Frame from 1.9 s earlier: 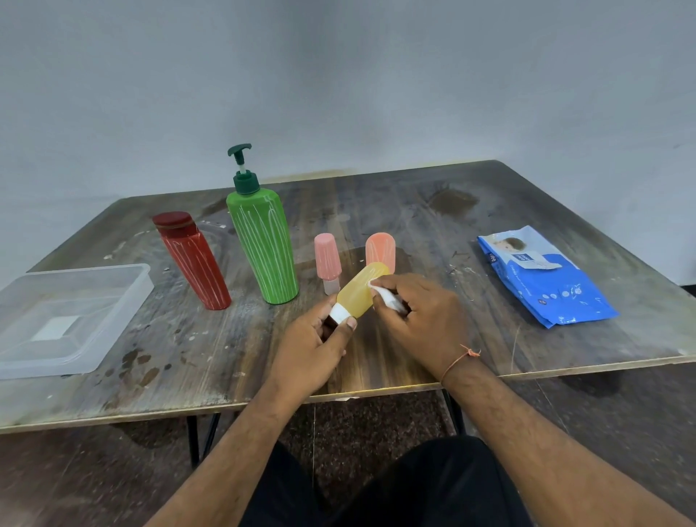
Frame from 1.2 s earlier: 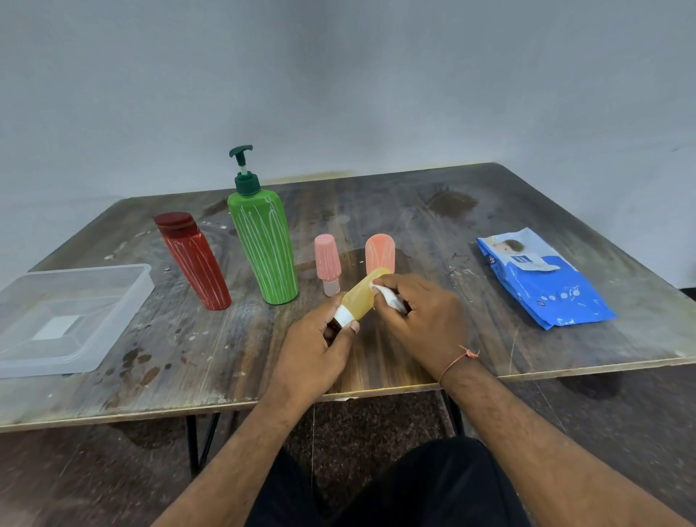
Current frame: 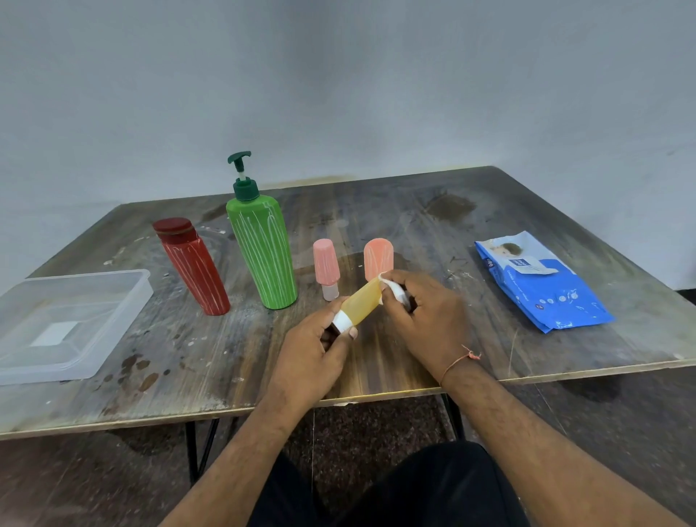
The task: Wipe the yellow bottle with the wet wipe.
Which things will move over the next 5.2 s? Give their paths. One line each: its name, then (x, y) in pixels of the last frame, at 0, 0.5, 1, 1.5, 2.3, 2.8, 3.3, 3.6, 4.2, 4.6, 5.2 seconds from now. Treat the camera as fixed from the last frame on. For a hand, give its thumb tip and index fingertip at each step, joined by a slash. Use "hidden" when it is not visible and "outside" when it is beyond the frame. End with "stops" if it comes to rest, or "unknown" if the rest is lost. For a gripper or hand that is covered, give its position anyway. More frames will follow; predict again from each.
yellow bottle: (361, 302) (364, 302) (354, 291) (353, 287) (361, 302) (361, 309) (367, 296) (362, 303) (352, 285) (343, 282) (323, 286)
white wet wipe: (397, 292) (402, 286) (378, 299) (362, 324) (394, 293) (388, 299) (356, 326) (396, 285) (394, 286) (373, 299) (355, 303)
left hand: (352, 330)/(350, 295) (353, 329)/(351, 294) (344, 318)/(345, 290) (340, 314)/(346, 293) (353, 327)/(356, 294) (355, 334)/(358, 296) (345, 335)/(351, 295) (351, 331)/(353, 293) (341, 318)/(340, 288) (334, 315)/(344, 293) (346, 324)/(343, 302)
right hand: (390, 288)/(389, 273) (397, 282)/(394, 266) (380, 299)/(372, 283) (358, 321)/(350, 304) (389, 290)/(386, 275) (384, 296)/(377, 281) (354, 321)/(345, 310) (390, 284)/(388, 268) (388, 282)/(389, 266) (366, 303)/(363, 281) (360, 315)/(351, 293)

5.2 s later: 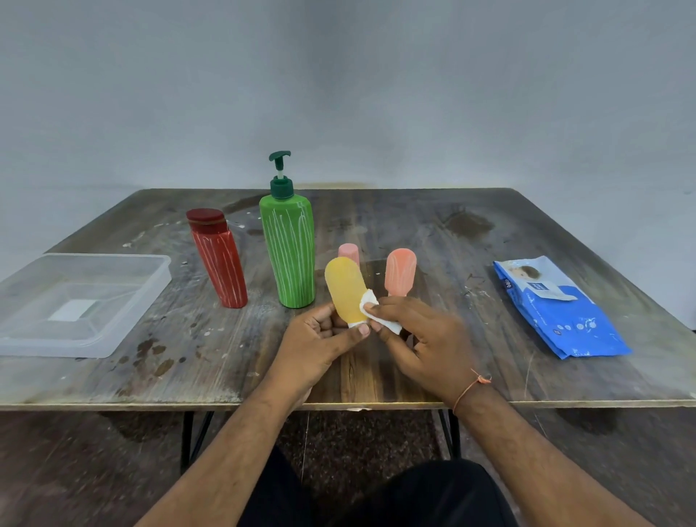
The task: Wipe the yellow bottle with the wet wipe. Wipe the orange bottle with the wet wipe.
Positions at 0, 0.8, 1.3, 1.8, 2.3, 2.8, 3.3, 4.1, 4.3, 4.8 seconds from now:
yellow bottle: (347, 290) (349, 288) (342, 290) (340, 291) (333, 290) (325, 293) (329, 291) (338, 292) (359, 302) (447, 281)
white wet wipe: (377, 311) (372, 319) (384, 321) (381, 318) (376, 319) (377, 316) (363, 314) (404, 344) (450, 336) (486, 341)
left hand: (367, 330)/(364, 309) (355, 309)/(363, 312) (353, 317)/(357, 305) (355, 315)/(358, 309) (353, 309)/(352, 303) (345, 314)/(346, 310) (346, 312)/(347, 304) (353, 316)/(352, 304) (372, 327)/(371, 321) (451, 303)/(435, 278)
right hand: (381, 323)/(374, 300) (378, 323)/(376, 316) (374, 327)/(375, 304) (371, 331)/(379, 310) (363, 325)/(360, 303) (376, 316)/(368, 314) (380, 333)/(362, 313) (412, 340)/(398, 329) (456, 330)/(446, 320) (490, 334)/(483, 326)

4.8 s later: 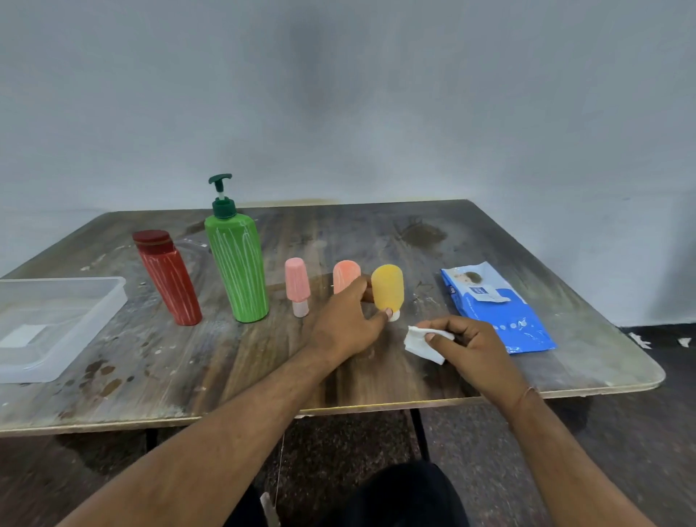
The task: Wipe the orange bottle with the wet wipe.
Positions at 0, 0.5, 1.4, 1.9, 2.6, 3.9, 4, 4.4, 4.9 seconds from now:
orange bottle: (346, 275) (346, 275) (346, 275) (335, 299) (312, 307) (311, 304) (312, 306) stops
white wet wipe: (423, 343) (427, 339) (426, 340) (419, 344) (344, 310) (325, 328) (335, 315) (324, 325) (330, 318)
left hand: (392, 310)/(378, 287) (402, 303)/(390, 281) (364, 319)/(336, 294) (342, 328)/(337, 314) (315, 336)/(315, 322) (303, 328)/(314, 317) (305, 329)/(314, 317) (305, 332)/(315, 318) (307, 335)/(314, 316)
right hand: (428, 337)/(419, 329) (432, 332)/(424, 322) (431, 332)/(422, 323) (419, 337)/(416, 327) (342, 313)/(340, 300) (326, 330)/(322, 318) (337, 318)/(334, 305) (327, 328)/(322, 314) (333, 321)/(328, 308)

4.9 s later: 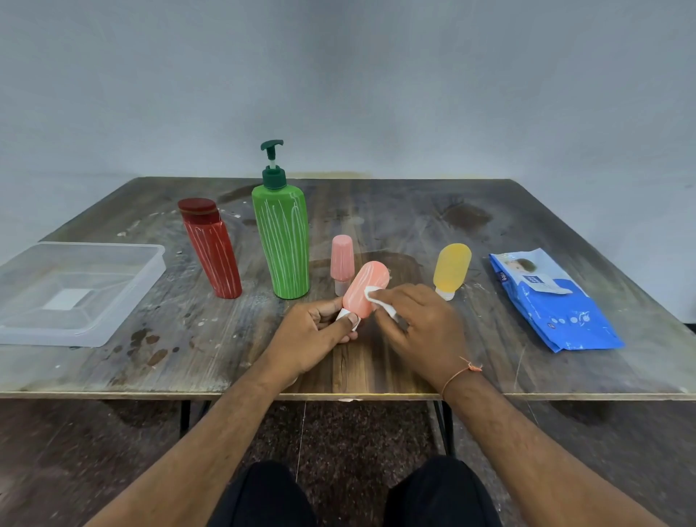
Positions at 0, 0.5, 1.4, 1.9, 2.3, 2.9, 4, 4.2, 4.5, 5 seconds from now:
orange bottle: (364, 291) (366, 293) (367, 297) (369, 300) (369, 297) (369, 305) (369, 299) (369, 299) (367, 288) (362, 285)
white wet wipe: (380, 301) (382, 299) (383, 302) (383, 301) (368, 315) (384, 300) (388, 294) (399, 287) (370, 314) (371, 315)
left hand: (354, 317)/(363, 298) (356, 320)/(362, 295) (359, 326)/(360, 295) (362, 329)/(362, 295) (360, 329)/(361, 296) (363, 331)/(361, 297) (357, 327)/(360, 295) (357, 329)/(358, 297) (356, 319)/(365, 300) (351, 312)/(361, 302)
right hand: (383, 305)/(378, 291) (387, 303)/(381, 288) (386, 305)/(379, 291) (386, 304)/(380, 290) (372, 315)/(364, 304) (387, 301)/(379, 285) (393, 298)/(384, 280) (403, 295)/(394, 272) (373, 315)/(361, 300) (374, 315)/(363, 301)

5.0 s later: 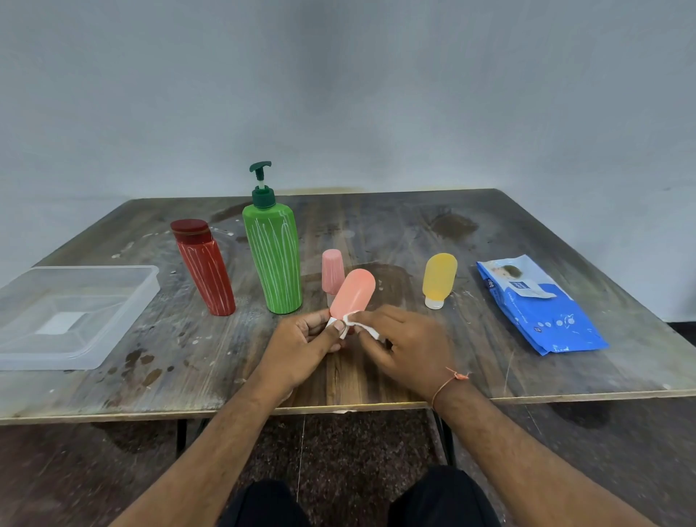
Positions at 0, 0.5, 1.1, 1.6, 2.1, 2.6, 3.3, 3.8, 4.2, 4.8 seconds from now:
orange bottle: (352, 297) (355, 300) (360, 304) (365, 307) (367, 309) (363, 316) (362, 318) (363, 304) (361, 307) (349, 293)
white wet wipe: (362, 326) (370, 327) (370, 322) (366, 330) (373, 327) (379, 312) (384, 304) (360, 328) (391, 297) (367, 316)
left hand: (342, 323)/(352, 313) (342, 324)/(354, 316) (346, 328)/(358, 317) (350, 334)/(353, 310) (350, 337)/(351, 309) (349, 337)/(352, 311) (350, 338)/(352, 311) (346, 331)/(353, 309) (344, 330)/(353, 311) (334, 320)/(345, 308)
right hand: (364, 326)/(353, 313) (367, 324)/(362, 314) (369, 321)/(363, 308) (362, 329)/(358, 316) (368, 322)/(366, 312) (379, 311)/(372, 296) (386, 306)/(377, 290) (359, 330)/(349, 317) (393, 305)/(385, 282) (371, 317)/(362, 302)

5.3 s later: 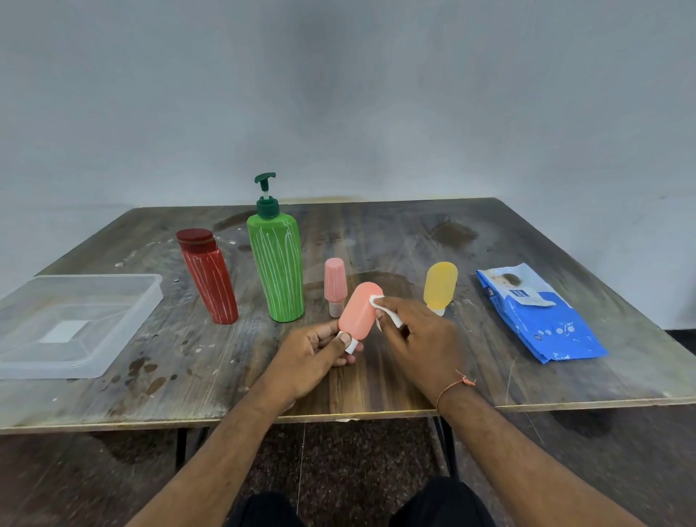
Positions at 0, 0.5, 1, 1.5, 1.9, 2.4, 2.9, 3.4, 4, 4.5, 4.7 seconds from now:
orange bottle: (360, 312) (355, 302) (350, 299) (351, 304) (345, 301) (359, 305) (356, 306) (361, 310) (362, 311) (365, 312) (363, 318)
white wet wipe: (386, 311) (363, 335) (359, 338) (370, 332) (368, 333) (370, 331) (374, 324) (368, 334) (367, 337) (365, 336) (377, 322)
left hand: (345, 334)/(359, 326) (338, 325)/(349, 316) (338, 325)/(345, 314) (348, 341)/(327, 300) (351, 340)/(339, 306) (353, 340)/(346, 303) (348, 337)/(348, 316) (351, 340)/(350, 315) (351, 341)/(348, 314) (351, 345)/(351, 314) (354, 346)/(351, 315)
right hand: (386, 317)/(381, 298) (363, 339)/(354, 322) (361, 339)/(353, 327) (369, 331)/(360, 319) (367, 333)/(359, 320) (367, 332)/(361, 318) (374, 326)/(367, 311) (366, 335)/(359, 322) (363, 334)/(359, 323) (361, 336)/(357, 323) (377, 322)/(375, 309)

